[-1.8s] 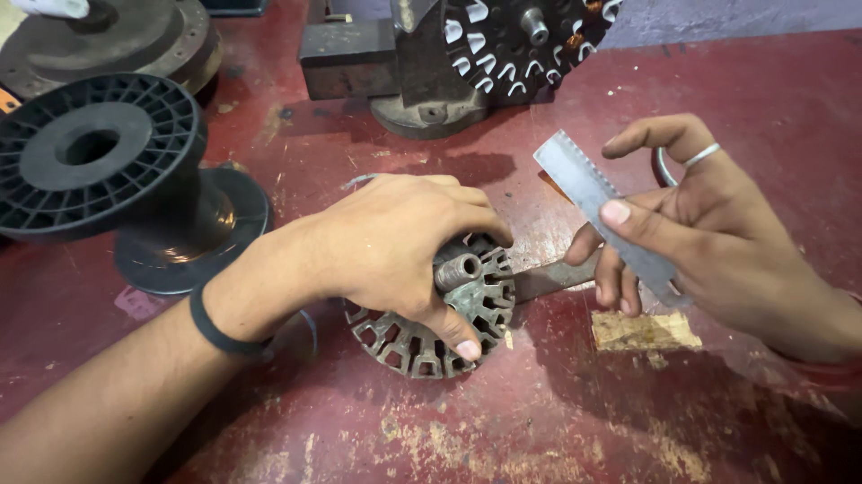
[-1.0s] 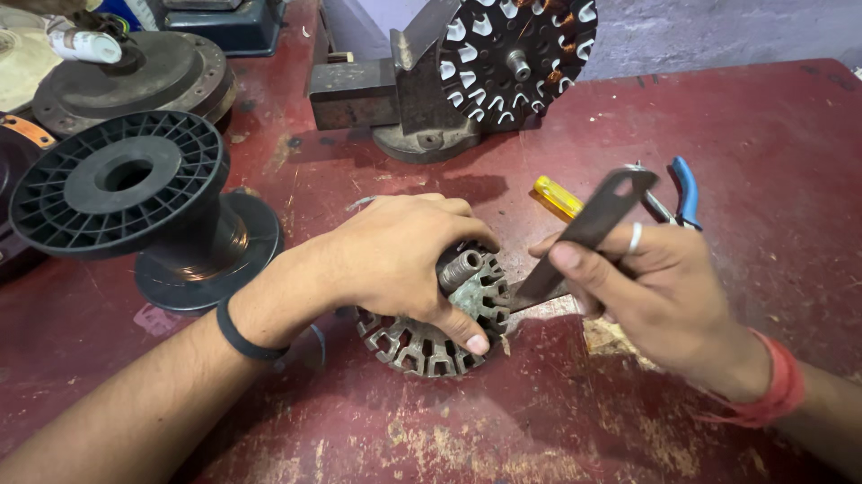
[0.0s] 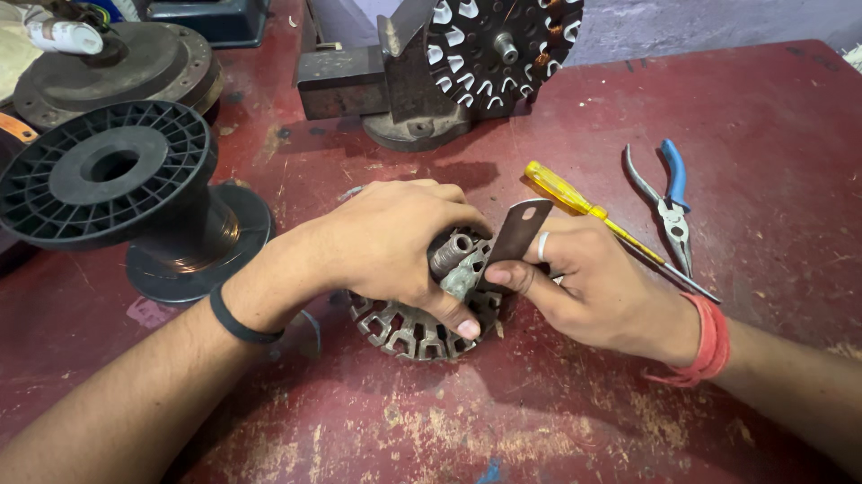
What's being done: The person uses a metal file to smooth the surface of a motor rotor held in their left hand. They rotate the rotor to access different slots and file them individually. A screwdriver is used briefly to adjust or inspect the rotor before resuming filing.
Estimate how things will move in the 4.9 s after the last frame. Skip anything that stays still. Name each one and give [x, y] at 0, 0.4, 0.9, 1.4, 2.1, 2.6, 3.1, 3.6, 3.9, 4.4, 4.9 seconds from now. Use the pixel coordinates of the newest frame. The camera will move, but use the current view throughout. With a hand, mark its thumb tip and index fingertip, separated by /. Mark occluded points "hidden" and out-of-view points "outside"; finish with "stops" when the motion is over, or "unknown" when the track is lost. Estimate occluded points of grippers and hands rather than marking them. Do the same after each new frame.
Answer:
short silver hacksaw blade: [509, 247] [565, 222] [510, 253] [592, 185] [506, 244] [515, 247] [606, 185] [595, 245] stops
dark flat metal file: [538, 272] [538, 272] [538, 272] [538, 272] [538, 272] [538, 272] [538, 272] [541, 271] [554, 274] [506, 278] [510, 275]
right hand: [494, 277]/[492, 271] [529, 254]/[526, 261] [503, 284]/[509, 281] [591, 183]/[582, 222] [499, 279]/[508, 273] [500, 281]/[501, 268] [592, 211]/[648, 231] [538, 285]/[529, 259] [558, 281]/[550, 270] [506, 287]/[490, 267] [549, 318]/[470, 275]

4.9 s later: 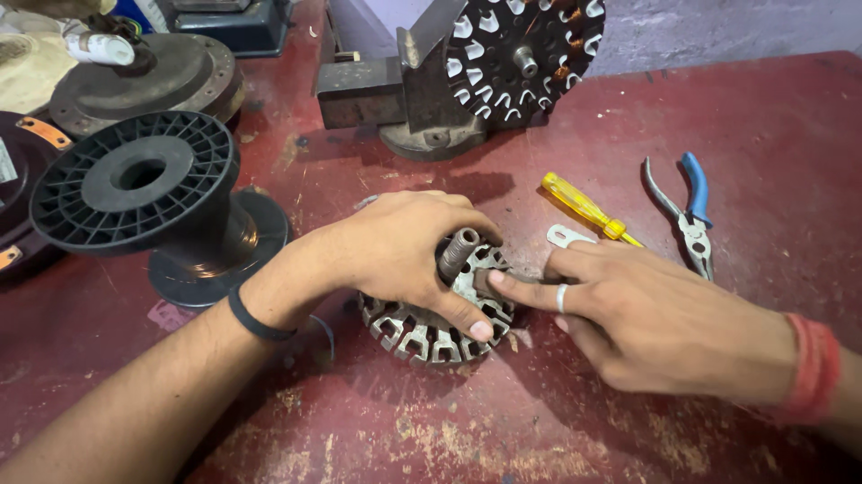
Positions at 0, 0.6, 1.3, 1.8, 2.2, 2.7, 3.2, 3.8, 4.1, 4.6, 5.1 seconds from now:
bare slotted metal motor rotor with shaft: [439, 289] [440, 289] [437, 289] [437, 297] [433, 299] [434, 297] [433, 294] [433, 291] [431, 297] [433, 285] [419, 306]
dark flat metal file: [527, 284] [531, 284] [531, 282] [545, 280] [532, 334] [526, 324] [534, 299] [535, 296] [533, 299] [574, 297] [598, 308]
left hand: [480, 343]/[490, 248] [481, 342]/[489, 247] [475, 342]/[492, 245] [465, 351]/[497, 248] [466, 350]/[495, 250] [468, 347]/[495, 248] [466, 347]/[495, 245] [468, 343]/[493, 244] [461, 355]/[497, 251] [474, 336]/[487, 246] [442, 264]/[472, 240]
right hand: [564, 328]/[485, 283] [577, 341]/[493, 276] [555, 318]/[481, 284] [533, 310]/[504, 276] [502, 346]/[460, 311] [512, 340]/[482, 312] [535, 317]/[506, 293] [521, 314]/[490, 288] [513, 310]/[484, 275] [570, 311]/[553, 296] [656, 273]/[671, 258]

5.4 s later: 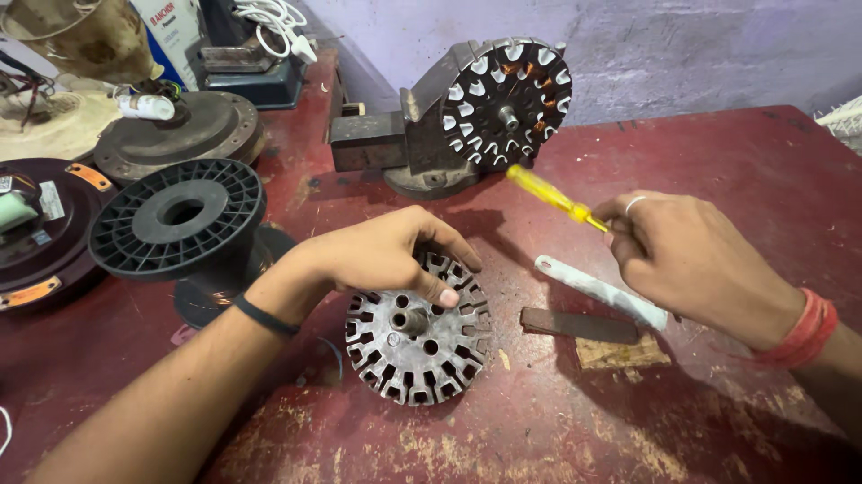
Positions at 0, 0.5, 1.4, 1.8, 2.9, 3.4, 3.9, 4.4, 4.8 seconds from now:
bare slotted metal motor rotor with shaft: [418, 327] [426, 269] [425, 264] [428, 271] [435, 272] stops
yellow-handled screwdriver: [579, 212] [674, 201] [607, 342] [585, 357] [590, 324] [601, 330] [617, 321] [601, 330] [635, 316]
left hand: [450, 308]/[475, 272] [454, 253]/[460, 201] [453, 244]/[460, 234] [461, 255]/[467, 241] stops
right hand: [617, 239]/[603, 218] [673, 229]/[650, 241] [564, 321]/[569, 305] [555, 326]/[549, 319] [550, 303]/[536, 285] [553, 305]/[541, 287] [563, 294]/[554, 282] [555, 306]/[546, 287] [572, 287]/[561, 281]

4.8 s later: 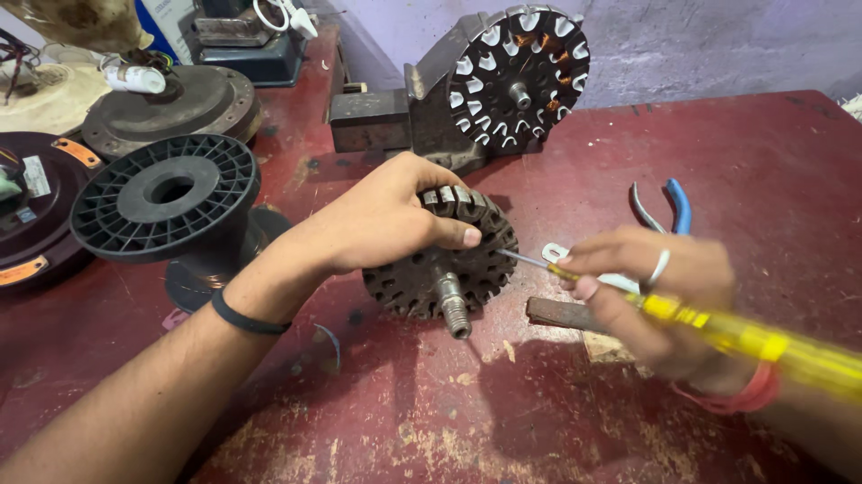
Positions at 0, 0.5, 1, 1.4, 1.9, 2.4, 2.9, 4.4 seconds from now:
bare slotted metal motor rotor with shaft: [440, 255] [439, 255] [439, 261] [459, 263] [519, 271] [482, 261] stops
short silver hacksaw blade: [613, 281] [613, 281] [613, 281] [613, 281] [613, 281] [613, 281] [613, 281] [568, 275]
yellow-handled screwdriver: [661, 308] [724, 253] [763, 249] [671, 261] [658, 349] [697, 309] [648, 220] [626, 324]
left hand: [474, 240]/[476, 224] [474, 237]/[478, 221] [473, 264]/[492, 224] [466, 273]/[491, 242] [462, 240]/[523, 218] [444, 217]/[459, 200] [455, 243]/[480, 203] [429, 178]/[474, 205]
right hand: [585, 275]/[573, 269] [648, 233]/[616, 226] [656, 241]/[636, 246] [576, 272]/[561, 223] [529, 331]/[564, 288] [558, 298]/[564, 249] [662, 228]/[641, 210] [589, 288]/[584, 260]

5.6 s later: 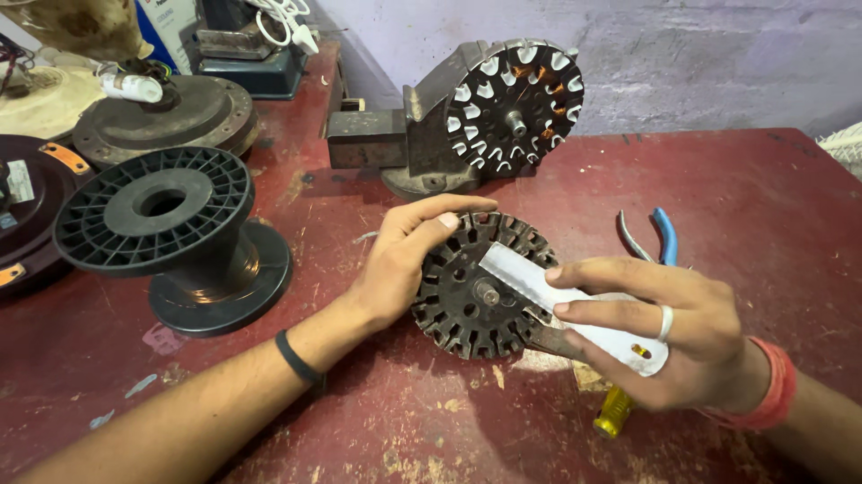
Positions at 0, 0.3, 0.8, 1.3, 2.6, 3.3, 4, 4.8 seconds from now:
short silver hacksaw blade: [572, 308] [572, 263] [550, 281] [548, 282] [537, 276] [536, 279] [530, 270] [584, 268]
left hand: [452, 219]/[490, 209] [472, 221]/[491, 207] [477, 214]/[501, 207] [480, 219]/[500, 213] [484, 221]/[502, 213] [483, 221]/[503, 215] [485, 220]/[502, 213] [479, 266]/[467, 210]
right hand: [570, 331]/[569, 308] [595, 291]/[579, 276] [547, 309]/[514, 264] [551, 310]/[526, 277] [551, 312]/[522, 276] [548, 310]/[522, 276] [547, 305]/[515, 267] [576, 278]/[565, 245]

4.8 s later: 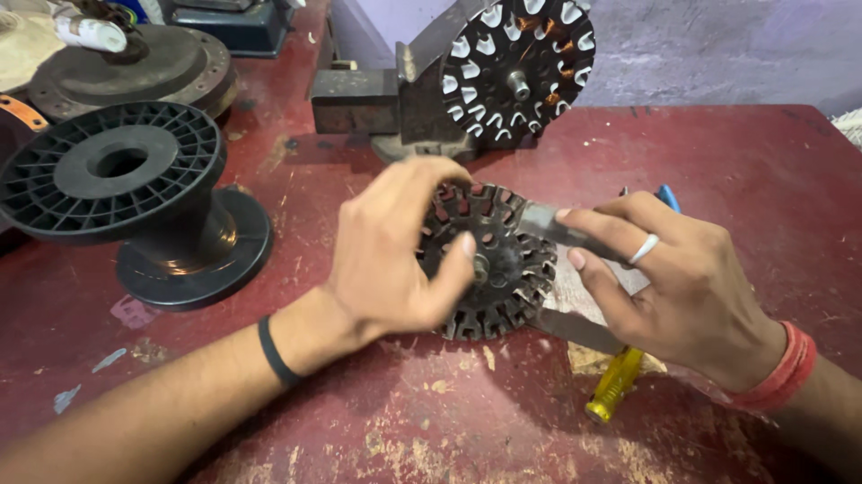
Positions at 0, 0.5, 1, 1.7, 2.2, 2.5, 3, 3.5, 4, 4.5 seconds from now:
short silver hacksaw blade: [593, 239] [571, 250] [572, 252] [560, 250] [569, 251] [574, 248] [565, 244] [569, 251] [547, 244] [569, 257]
left hand: [468, 238]/[458, 176] [518, 301]/[494, 171] [506, 286]/[477, 176] [499, 280]/[477, 172] [498, 282]/[478, 173] [501, 281]/[479, 171] [501, 281]/[481, 168] [500, 280]/[483, 169] [499, 278]/[484, 166] [497, 283]/[496, 176]
right hand: [573, 255]/[564, 218] [543, 275]/[524, 234] [546, 270]/[525, 235] [540, 278]/[520, 235] [545, 270]/[526, 231] [543, 271]/[530, 232] [537, 271]/[520, 228] [538, 273]/[526, 232] [528, 271]/[506, 229] [547, 267]/[535, 230]

